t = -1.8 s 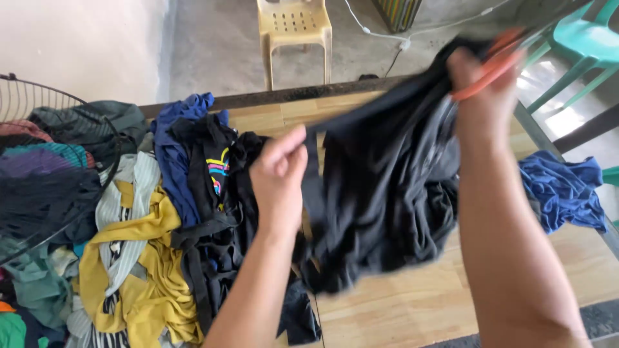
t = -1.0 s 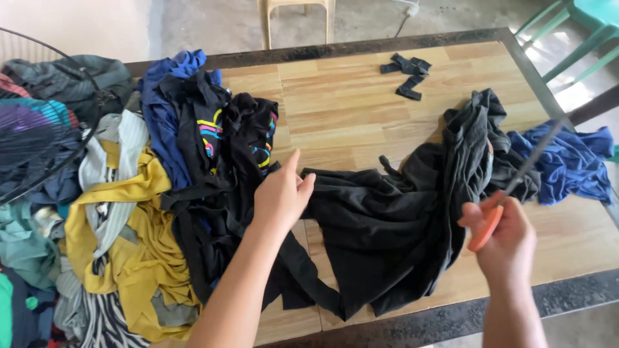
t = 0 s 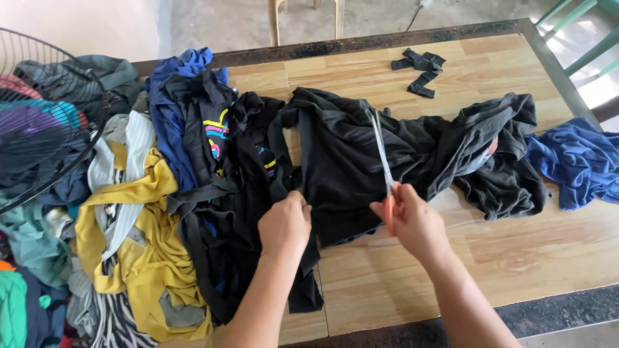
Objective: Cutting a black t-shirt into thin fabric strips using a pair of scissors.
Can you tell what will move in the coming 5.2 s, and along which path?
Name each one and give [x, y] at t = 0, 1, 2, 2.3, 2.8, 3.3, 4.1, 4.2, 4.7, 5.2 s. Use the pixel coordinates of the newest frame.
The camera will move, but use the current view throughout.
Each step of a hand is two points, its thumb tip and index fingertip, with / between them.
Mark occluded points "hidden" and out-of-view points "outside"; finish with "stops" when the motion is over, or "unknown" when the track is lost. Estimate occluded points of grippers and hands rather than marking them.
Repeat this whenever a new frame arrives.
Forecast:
orange-handled scissors: [389, 184] [403, 299] [376, 288] [372, 284] [369, 269] [373, 269] [382, 272] [382, 270] [383, 259] [389, 263]
black t-shirt: [387, 159] [403, 177] [405, 177] [405, 177] [406, 177] [408, 173] [412, 174] [413, 173] [413, 174] [409, 177]
left hand: [310, 206]/[301, 206] [337, 232]/[326, 202] [349, 255]/[325, 213] [350, 260]/[326, 216] [355, 265]/[333, 219] [335, 221]/[314, 199] [337, 220]/[345, 220] [340, 222]/[348, 224] [349, 228]/[359, 232] [336, 218]/[335, 194]
right hand: [380, 204]/[397, 197] [407, 308]/[405, 333] [375, 298]/[375, 320] [372, 296]/[371, 314] [368, 278]/[366, 301] [372, 278]/[377, 305] [385, 284]/[376, 304] [383, 281]/[375, 301] [382, 269]/[379, 290] [390, 269]/[388, 292]

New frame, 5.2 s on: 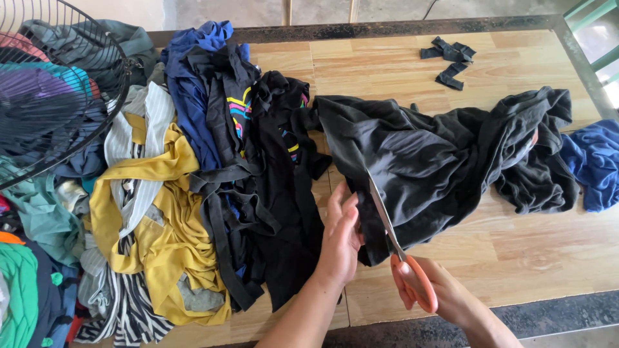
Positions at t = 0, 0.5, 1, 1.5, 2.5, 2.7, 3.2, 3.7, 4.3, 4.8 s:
orange-handled scissors: [399, 253] [406, 261] [401, 262] [400, 256] [394, 243] [393, 243] [397, 237] [403, 269] [394, 254] [392, 255]
left hand: [352, 206]/[349, 181] [363, 209]/[360, 202] [365, 214]/[364, 216] [365, 226]/[371, 226] [373, 239]/[382, 238] [372, 241]/[383, 239] [366, 229]/[354, 216] [345, 188]/[339, 179] [358, 203]/[362, 211] [358, 206]/[365, 209]
right hand: [401, 259]/[396, 282] [411, 271]/[403, 288] [406, 271]/[398, 289] [405, 265]/[402, 289] [398, 248]/[389, 271] [397, 247]/[390, 270] [398, 243]/[398, 270] [409, 278]/[409, 305] [401, 264]/[396, 287] [393, 260]/[390, 283]

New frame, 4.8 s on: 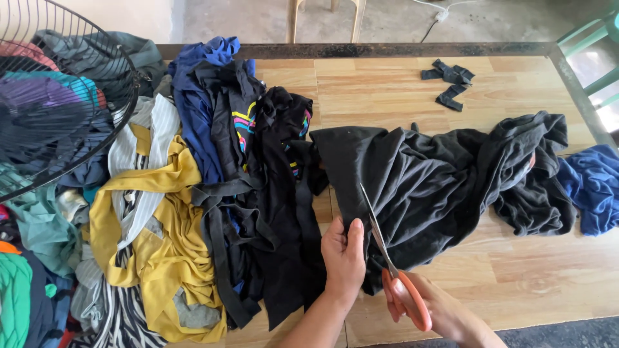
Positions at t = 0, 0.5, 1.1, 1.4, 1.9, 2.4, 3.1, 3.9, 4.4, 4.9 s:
orange-handled scissors: [392, 269] [398, 270] [396, 268] [399, 270] [400, 263] [405, 275] [404, 268] [408, 270] [407, 270] [404, 261]
left hand: [359, 220]/[366, 222] [355, 218]/[347, 195] [366, 222]/[371, 223] [362, 223]/[369, 222] [377, 235]/[378, 230] [366, 216]/[361, 227] [368, 224]/[366, 231] [361, 218]/[362, 207] [356, 225]/[362, 218] [374, 238]/[380, 235]
right hand: [393, 274]/[390, 297] [396, 279]/[391, 292] [403, 281]/[395, 296] [398, 277]/[395, 293] [401, 272]/[400, 294] [409, 284]/[407, 303] [411, 274]/[409, 299] [415, 281]/[422, 303] [418, 285]/[426, 307] [408, 269]/[408, 290]

